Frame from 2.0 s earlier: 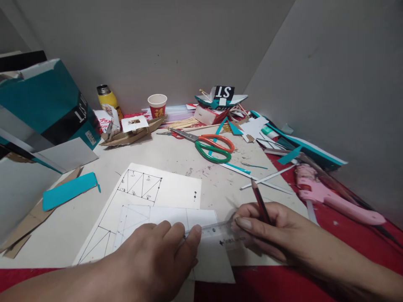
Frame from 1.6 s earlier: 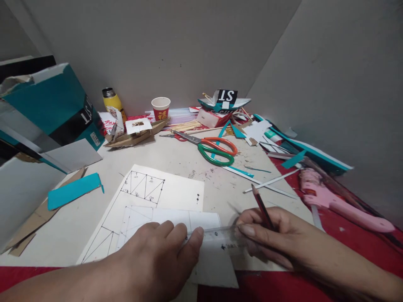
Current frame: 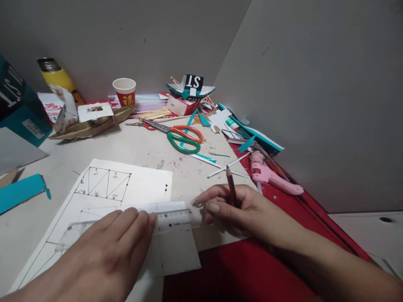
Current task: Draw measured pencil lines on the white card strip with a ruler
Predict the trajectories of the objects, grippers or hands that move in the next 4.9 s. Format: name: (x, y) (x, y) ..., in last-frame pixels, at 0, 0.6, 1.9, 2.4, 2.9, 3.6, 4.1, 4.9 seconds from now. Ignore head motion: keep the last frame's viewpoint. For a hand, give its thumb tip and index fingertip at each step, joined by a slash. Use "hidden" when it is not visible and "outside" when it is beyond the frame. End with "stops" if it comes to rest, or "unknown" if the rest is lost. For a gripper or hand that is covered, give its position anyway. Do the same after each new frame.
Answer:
clear plastic ruler: (157, 220) (156, 215) (154, 244) (182, 161) (182, 161) (179, 161) (179, 158) (147, 223)
red pencil: (232, 190) (234, 190) (225, 208) (248, 172) (247, 173) (249, 173) (251, 174) (231, 198)
white card strip: (148, 239) (148, 239) (148, 239) (148, 239) (134, 237) (134, 232) (132, 227) (134, 236)
left hand: (131, 236)/(154, 231) (134, 234)/(155, 222) (166, 256)/(173, 242) unknown
right hand: (202, 203)/(196, 206) (202, 202)/(197, 205) (200, 240)/(203, 243) (217, 176)/(218, 183) (216, 177)/(216, 182) (217, 177)/(218, 181) (219, 178)/(218, 180) (198, 210)/(188, 218)

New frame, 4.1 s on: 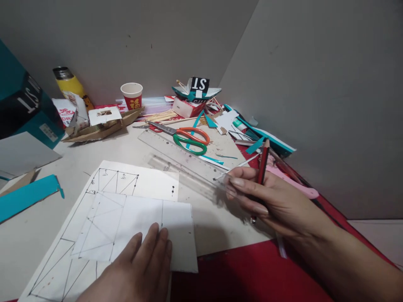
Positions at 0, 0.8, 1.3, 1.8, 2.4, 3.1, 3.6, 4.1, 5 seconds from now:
clear plastic ruler: (186, 159) (155, 223) (141, 192) (159, 217) (154, 213) (156, 215) (153, 216) (153, 216) (149, 218)
red pencil: (261, 176) (240, 200) (241, 220) hidden hidden hidden hidden hidden hidden
white card strip: (140, 226) (143, 235) (143, 235) (139, 236) (143, 241) (141, 252) (132, 244) stops
left hand: (166, 278)/(173, 250) (134, 231)/(165, 220) (133, 200)/(141, 195) (133, 235)/(157, 221) (132, 225)/(156, 214) (130, 233)/(159, 217) (130, 230)/(156, 217) (130, 233)/(155, 220) (141, 226)/(140, 221)
right hand: (228, 180)/(226, 181) (207, 211)/(196, 219) (208, 238)/(194, 235) outside/(187, 274) (223, 271)/(191, 256) outside/(178, 283) (202, 290)/(175, 266) (203, 294)/(176, 265) (203, 299)/(174, 262)

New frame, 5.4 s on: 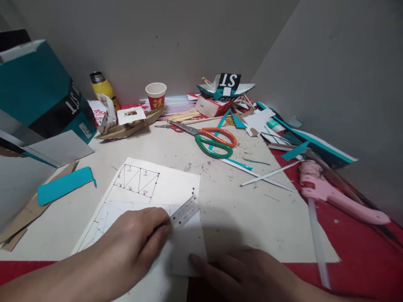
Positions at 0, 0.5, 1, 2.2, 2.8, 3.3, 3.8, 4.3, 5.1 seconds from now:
clear plastic ruler: (176, 218) (176, 220) (176, 219) (151, 163) (152, 165) (152, 165) (151, 164) (151, 164) (162, 158)
red pencil: hidden hidden (226, 236) (167, 159) (166, 160) (167, 162) (165, 165) (165, 166) (178, 126)
left hand: (171, 225)/(163, 244) (178, 222)/(176, 219) (171, 211)/(162, 210) (124, 157)/(130, 155) (124, 158)/(131, 156) (126, 159)/(131, 157) (128, 160)/(131, 157) (129, 160)/(131, 157) (116, 154)/(119, 151)

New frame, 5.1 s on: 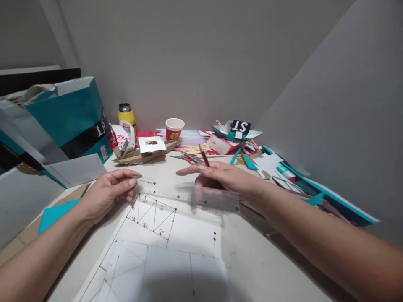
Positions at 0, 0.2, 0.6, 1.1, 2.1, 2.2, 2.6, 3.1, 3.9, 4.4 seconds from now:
clear plastic ruler: (188, 194) (179, 176) (169, 183) (179, 203) (168, 192) stops
red pencil: (207, 163) (217, 158) (220, 170) (191, 186) (180, 193) (180, 194) (179, 194) (177, 195) (180, 193) (180, 193)
left hand: (141, 182)/(140, 178) (139, 179)/(137, 174) (148, 190)/(143, 188) (141, 175)/(144, 179) (142, 186)/(146, 184) (141, 185)/(146, 183) (142, 185)/(146, 185) (144, 187)/(147, 185) stops
right hand: (190, 170)/(175, 175) (200, 173)/(191, 165) (197, 166)/(189, 168) (183, 197)/(172, 201) (179, 193)/(175, 198) (179, 194)/(175, 199) (179, 194)/(174, 199) (179, 195)/(174, 197) (177, 195)/(177, 201) (178, 196)/(177, 202)

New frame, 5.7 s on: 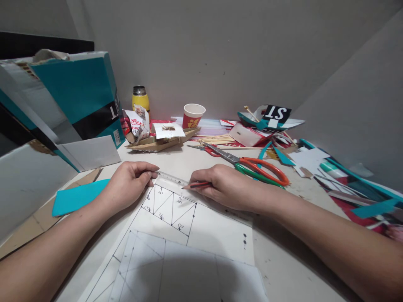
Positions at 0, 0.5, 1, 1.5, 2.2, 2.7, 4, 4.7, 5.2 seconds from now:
clear plastic ruler: (184, 185) (184, 183) (185, 183) (225, 188) (282, 270) (277, 269) (273, 270) (257, 257) (258, 257)
red pencil: (199, 185) (197, 185) (198, 185) (228, 164) (312, 281) (301, 277) (292, 274) (283, 272) (276, 264)
white card strip: (189, 273) (189, 273) (189, 273) (189, 273) (189, 273) (189, 273) (189, 273) (189, 273) outside
left hand: (152, 173)/(160, 172) (154, 173)/(160, 172) (155, 173)/(160, 172) (156, 172)/(158, 169) (229, 216)/(219, 209) (244, 237)/(242, 235) (244, 243)/(242, 250) outside outside
right hand: (197, 188)/(194, 194) (197, 187)/(195, 194) (196, 187)/(194, 194) (215, 175)/(235, 186) (313, 274)/(317, 294) (303, 272)/(299, 289) (293, 270)/(293, 286) (279, 259)/(289, 280) (286, 258)/(279, 266)

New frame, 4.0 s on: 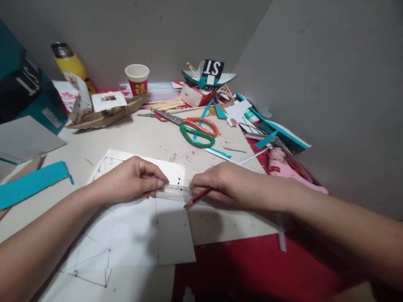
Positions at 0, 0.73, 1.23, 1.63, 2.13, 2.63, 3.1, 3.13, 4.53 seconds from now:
clear plastic ruler: (188, 195) (185, 192) stops
red pencil: (200, 195) (197, 195) (195, 192) (192, 190) (191, 189) (191, 184) stops
left hand: (168, 186)/(170, 190) (176, 240)/(187, 224) (172, 243)/(175, 226) (172, 247)/(175, 224) (169, 246)/(176, 225) (166, 246)/(176, 227) (169, 248)/(178, 227) (170, 248)/(179, 227) (185, 244)/(177, 226)
right hand: (200, 192)/(201, 200) (195, 188)/(201, 198) (199, 186)/(197, 193) (198, 183)/(197, 190) (197, 183)/(196, 189) (196, 183)/(192, 191) (195, 183)/(186, 189) (195, 183)/(186, 189) (190, 184)/(187, 194)

